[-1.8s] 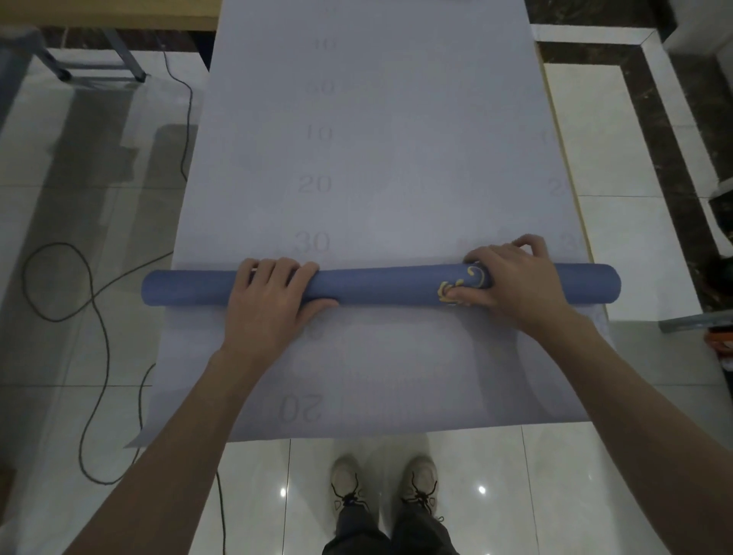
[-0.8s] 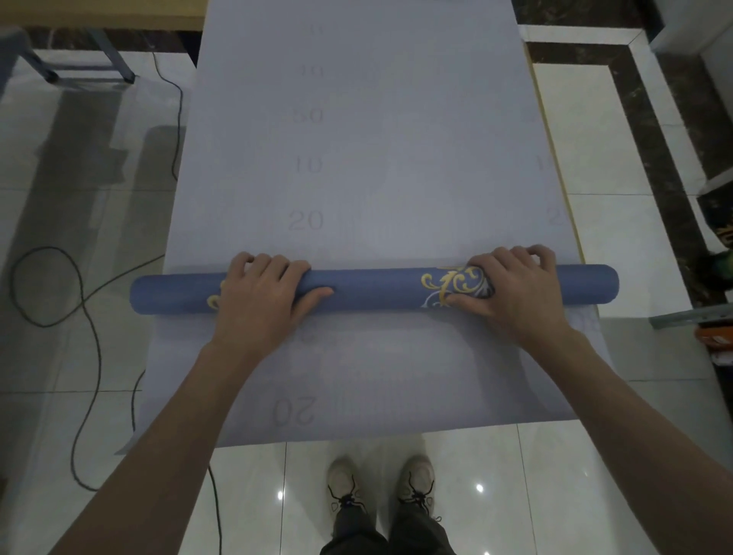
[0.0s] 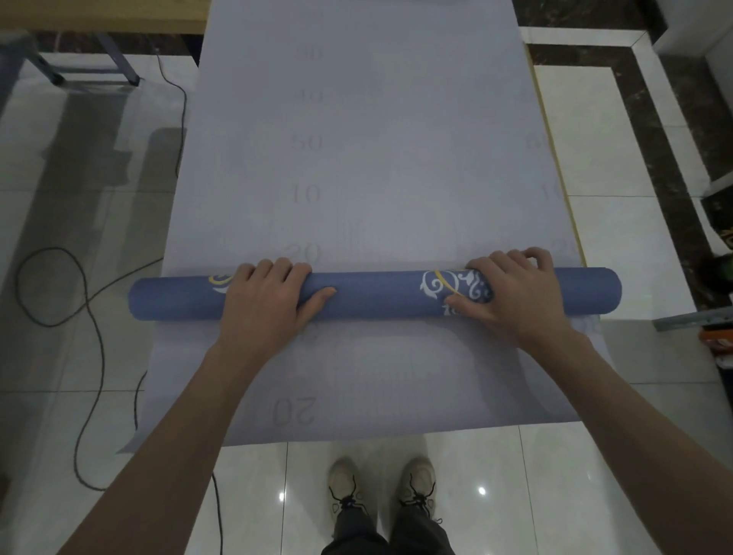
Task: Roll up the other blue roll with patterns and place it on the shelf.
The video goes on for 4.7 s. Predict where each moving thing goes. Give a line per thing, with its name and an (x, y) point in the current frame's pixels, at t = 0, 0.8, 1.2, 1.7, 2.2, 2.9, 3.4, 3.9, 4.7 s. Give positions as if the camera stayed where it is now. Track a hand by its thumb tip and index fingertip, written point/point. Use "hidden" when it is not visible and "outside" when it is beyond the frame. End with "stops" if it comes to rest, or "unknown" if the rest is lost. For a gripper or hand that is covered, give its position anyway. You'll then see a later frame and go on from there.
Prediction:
left hand: (324, 276)/(294, 267) (327, 272)/(296, 268) (325, 272)/(296, 267) (317, 273)/(293, 260) (325, 272)/(296, 269) (317, 273)/(293, 266) (319, 272)/(296, 277) (317, 271)/(297, 284) (325, 274)/(303, 287)
right hand: (450, 288)/(479, 269) (462, 273)/(488, 275) (461, 270)/(489, 271) (460, 258)/(488, 272) (458, 264)/(484, 273) (452, 262)/(483, 275) (459, 274)/(482, 277) (466, 280)/(487, 278) (473, 276)/(492, 281)

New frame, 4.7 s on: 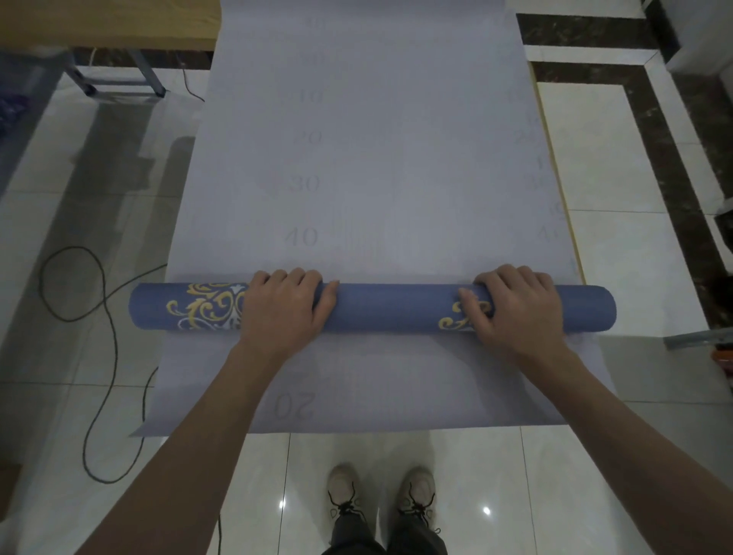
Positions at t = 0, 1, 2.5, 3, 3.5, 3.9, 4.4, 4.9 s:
left hand: (329, 273)/(308, 286) (319, 272)/(299, 284) (320, 272)/(301, 290) (324, 267)/(306, 280) (337, 274)/(310, 292) (317, 271)/(291, 295) (316, 285)/(294, 289) (320, 277)/(296, 282)

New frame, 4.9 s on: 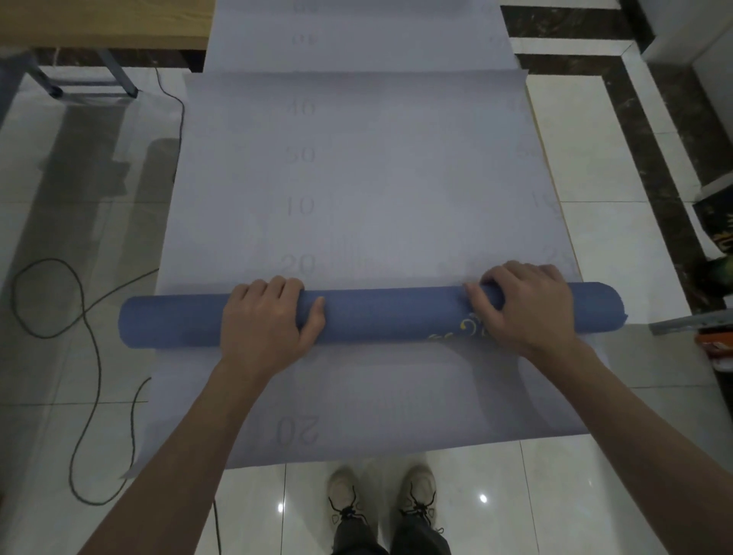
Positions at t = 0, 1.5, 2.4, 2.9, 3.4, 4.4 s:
left hand: (315, 289)/(289, 294) (311, 275)/(292, 293) (319, 288)/(299, 296) (320, 281)/(300, 306) (325, 290)/(306, 291) (331, 290)/(308, 292)
right hand: (472, 278)/(495, 287) (468, 285)/(492, 295) stops

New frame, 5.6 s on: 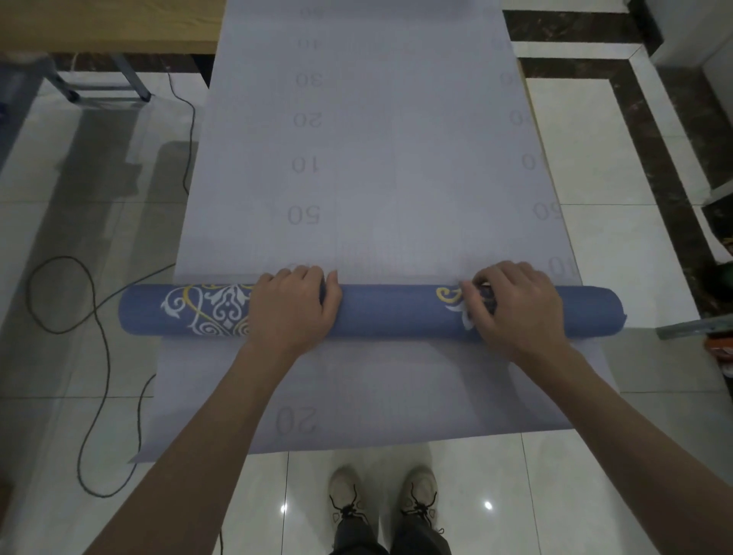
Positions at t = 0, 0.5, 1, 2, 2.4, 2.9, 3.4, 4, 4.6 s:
left hand: (326, 270)/(309, 293) (334, 293)/(309, 301) (328, 293)/(301, 311) unknown
right hand: (470, 275)/(486, 288) (460, 288)/(481, 294) (458, 283)/(487, 298) unknown

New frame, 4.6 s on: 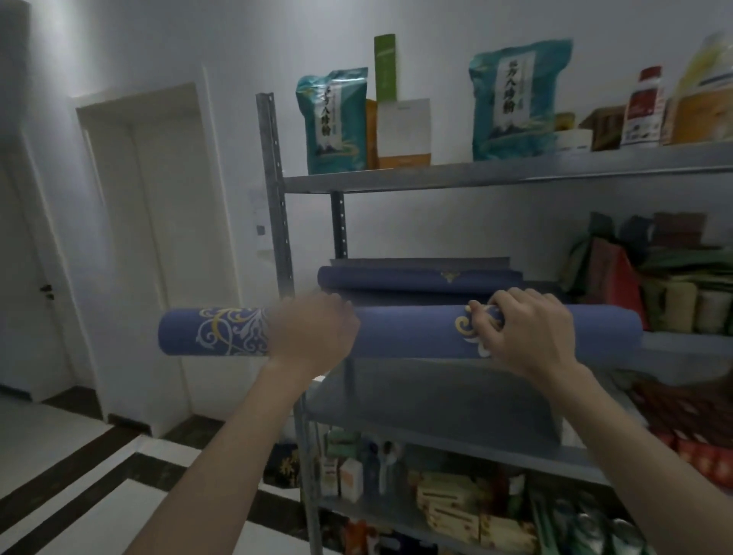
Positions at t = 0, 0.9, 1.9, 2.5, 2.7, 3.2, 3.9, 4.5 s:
blue patterned roll: (400, 332) (409, 289) (410, 282) (408, 280) (406, 278) (406, 278) (406, 278) (400, 274)
left hand: (343, 303)/(329, 321) (382, 271)/(374, 284) (388, 266)/(382, 276) (388, 262)/(382, 271) (387, 261)/(381, 270) (386, 261)/(381, 270) (384, 260)/(379, 268) (376, 259)/(371, 265)
right hand: (478, 299)/(502, 318) (457, 273)/(476, 287) (447, 268)/(461, 277) (445, 269)/(459, 275) (443, 268)/(456, 275) (442, 267)/(456, 275) (438, 262)/(451, 267) (428, 260)/(442, 264)

